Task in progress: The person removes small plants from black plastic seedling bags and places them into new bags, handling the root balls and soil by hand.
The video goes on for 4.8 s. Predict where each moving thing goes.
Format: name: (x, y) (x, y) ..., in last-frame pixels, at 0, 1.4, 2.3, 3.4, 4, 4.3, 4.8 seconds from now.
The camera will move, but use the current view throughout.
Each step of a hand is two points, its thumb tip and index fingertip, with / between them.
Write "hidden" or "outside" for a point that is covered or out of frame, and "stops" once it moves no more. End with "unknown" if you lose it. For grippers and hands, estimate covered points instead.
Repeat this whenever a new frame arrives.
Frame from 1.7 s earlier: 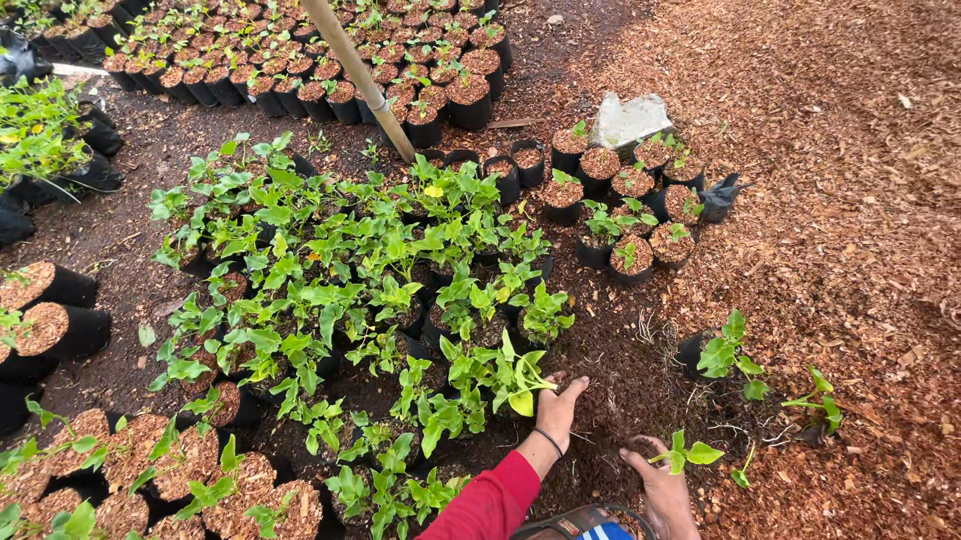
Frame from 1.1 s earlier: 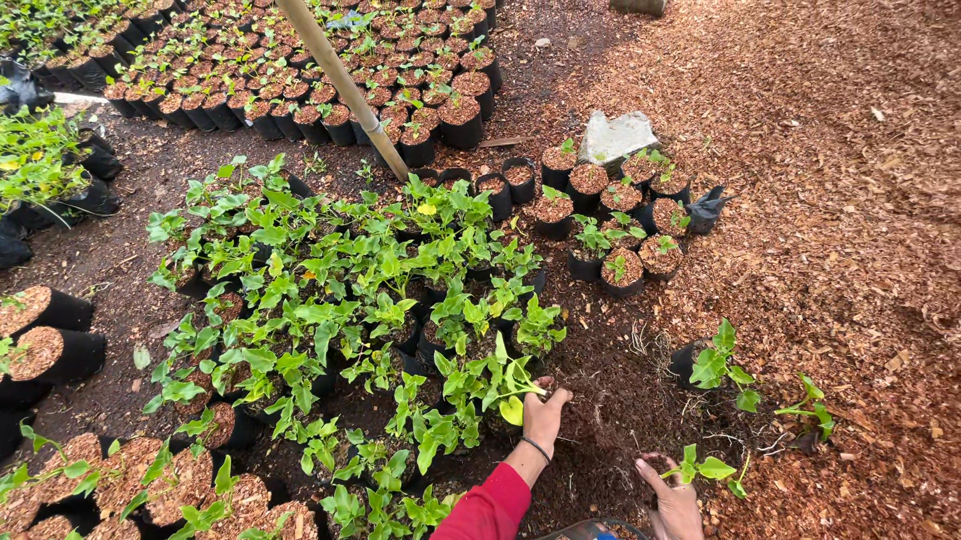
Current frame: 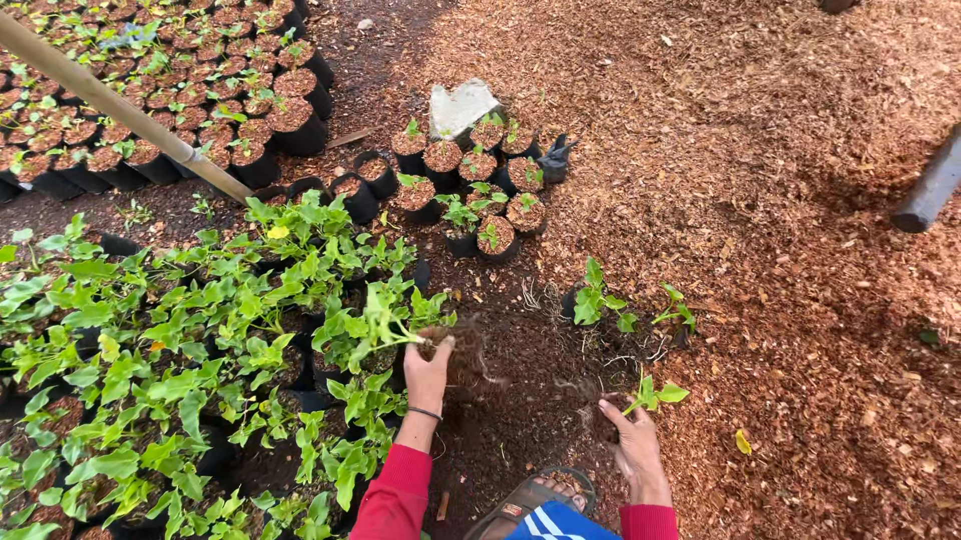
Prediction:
pale green seedling with root ball: (402, 334) (554, 361) (560, 358) (541, 373) (573, 365) (604, 374) (615, 373)
small green seedling with root ball: (643, 399) (573, 376) (584, 376) (572, 380) (585, 377) (623, 379) (635, 381)
left hand: (448, 350)/(434, 341) (545, 393)/(541, 388) (550, 403)/(543, 388) (548, 412)/(540, 406) (544, 406)/(541, 397) (559, 437)/(548, 395) (540, 418)/(521, 374)
right hand: (603, 414)/(622, 401) (549, 404)/(547, 392) (553, 408)/(558, 398) (548, 410)/(548, 402) (551, 411)/(558, 397) (569, 404)/(571, 396) (582, 398)/(583, 398)

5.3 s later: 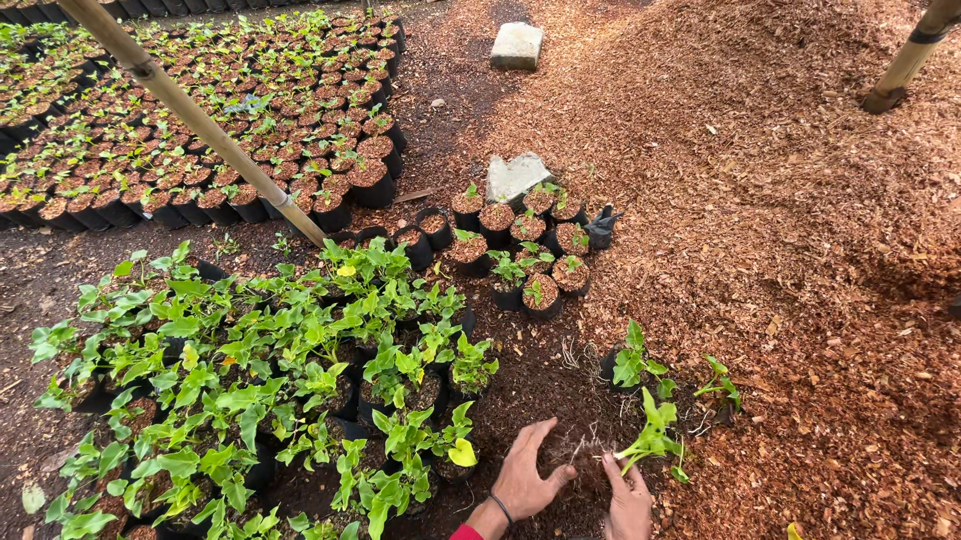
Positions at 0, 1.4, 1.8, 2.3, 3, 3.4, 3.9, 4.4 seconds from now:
pale green seedling with root ball: (646, 438) (522, 392) (619, 439) (779, 389) (724, 341) stops
small green seedling with root ball: (661, 447) (506, 416) (628, 469) (802, 401) hidden hidden hidden hidden
broad-leaved seedling with root ball: (631, 360) (631, 360) (631, 360) (631, 360) (631, 360) (612, 342) (561, 371) (592, 428)
black plastic seedling bag: (610, 366) (610, 366) (610, 366) (610, 366) (608, 369) (621, 369) (569, 436) (553, 484)
left hand: (577, 475)/(557, 428) (559, 433)/(535, 417) (593, 494)/(593, 447) (533, 453)/(532, 441) (599, 394)/(599, 345) (638, 373)/(615, 345) (548, 410)/(577, 414) (558, 454)/(591, 452)
right hand: (607, 464)/(615, 459) (560, 475)/(591, 434) (586, 477)/(592, 463) (741, 379)/(760, 387) (701, 377)/(733, 379) (675, 437)/(684, 427) (617, 413)/(616, 392) (613, 468)/(607, 463)

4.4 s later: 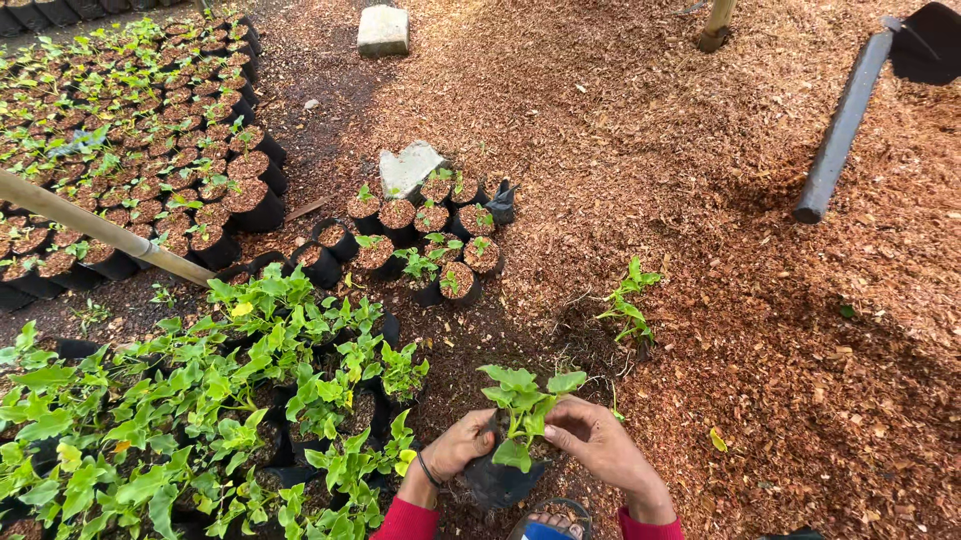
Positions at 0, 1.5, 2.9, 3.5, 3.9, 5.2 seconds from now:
broad-leaved seedling with root ball: (522, 408) (554, 392) (471, 390) (418, 390) (501, 381) hidden
black plastic seedling bag: (500, 471) (521, 431) (497, 438) (469, 422) (531, 437) (556, 442)
left hand: (494, 444)/(528, 429) (539, 449)/(501, 407) (490, 429)/(493, 428) (457, 429)/(487, 422) (516, 441)/(528, 420) (529, 482)/(522, 476)
right hand: (549, 439)/(543, 436) (541, 438)/(538, 416) unknown

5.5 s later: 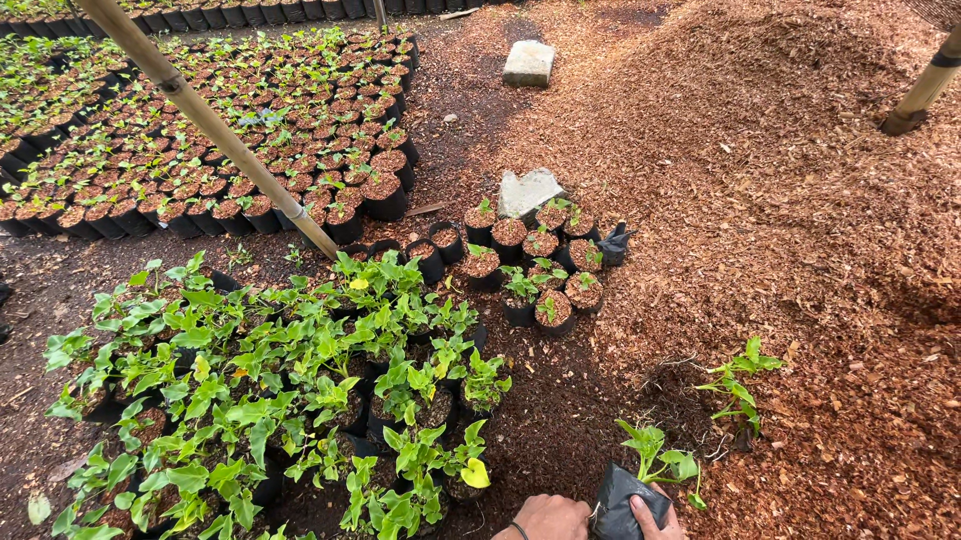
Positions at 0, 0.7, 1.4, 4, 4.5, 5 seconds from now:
broad-leaved seedling with root ball: hidden (644, 458) (607, 461) (598, 443) (596, 468) (631, 482)
black plastic seedling bag: (625, 504) (620, 506) (599, 515) (589, 490) (573, 496) (591, 526)
left hand: (585, 534)/(578, 532) (580, 533)/(577, 528) (579, 476)/(552, 456) (610, 525)/(566, 458) (586, 517)/(552, 465) outside/(573, 484)

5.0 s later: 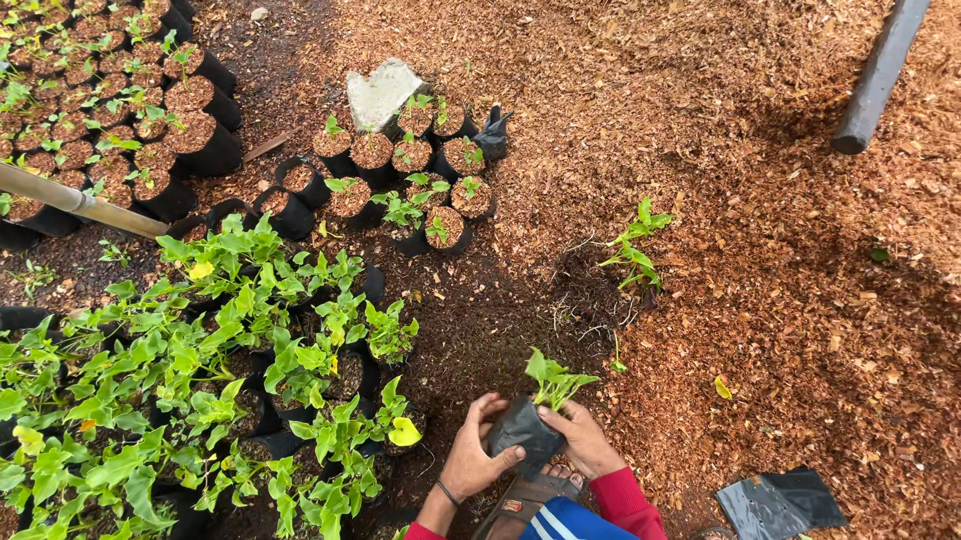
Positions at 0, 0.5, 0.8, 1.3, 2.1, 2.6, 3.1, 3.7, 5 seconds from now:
broad-leaved seedling with root ball: (551, 387) (590, 382) (587, 391) (578, 404) (512, 345) (518, 353) (516, 339) stops
black plastic seedling bag: (526, 435) (550, 419) (545, 424) (531, 430) (430, 432) (425, 375) (506, 382) (573, 391) outside
left hand: (525, 463)/(500, 404) (531, 471)/(514, 419) (513, 467)/(515, 442) (501, 472)/(512, 450) (395, 415)/(414, 408) (392, 411)/(394, 406) (470, 417)/(459, 403) (493, 408)/(497, 413) unknown
right hand: (544, 418)/(540, 409) (561, 416)/(571, 422) (565, 416)/(558, 413) (562, 416)/(561, 413) (508, 358)/(510, 363) (515, 367)/(525, 370) (531, 415)/(544, 361) (592, 404)/(588, 383) (948, 504)/(935, 466)

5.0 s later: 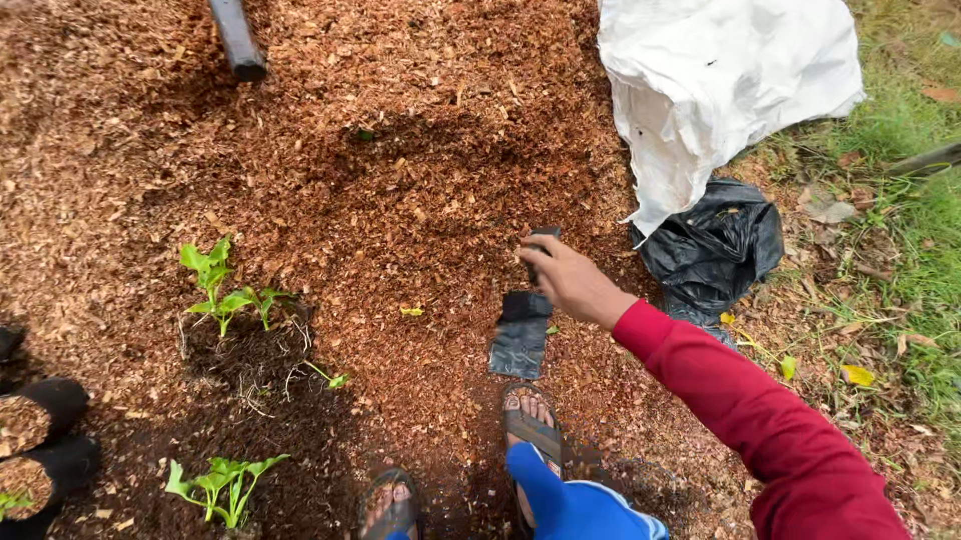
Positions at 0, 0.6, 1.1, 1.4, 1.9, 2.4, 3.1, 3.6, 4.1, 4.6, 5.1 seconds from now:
broad-leaved seedling with root ball: (225, 495) (225, 495) outside (251, 512) (214, 493) (226, 515) (256, 504) (219, 523) (224, 518) (207, 523) (220, 505)
right hand: (542, 280)/(519, 263) (654, 130)/(667, 120) unknown

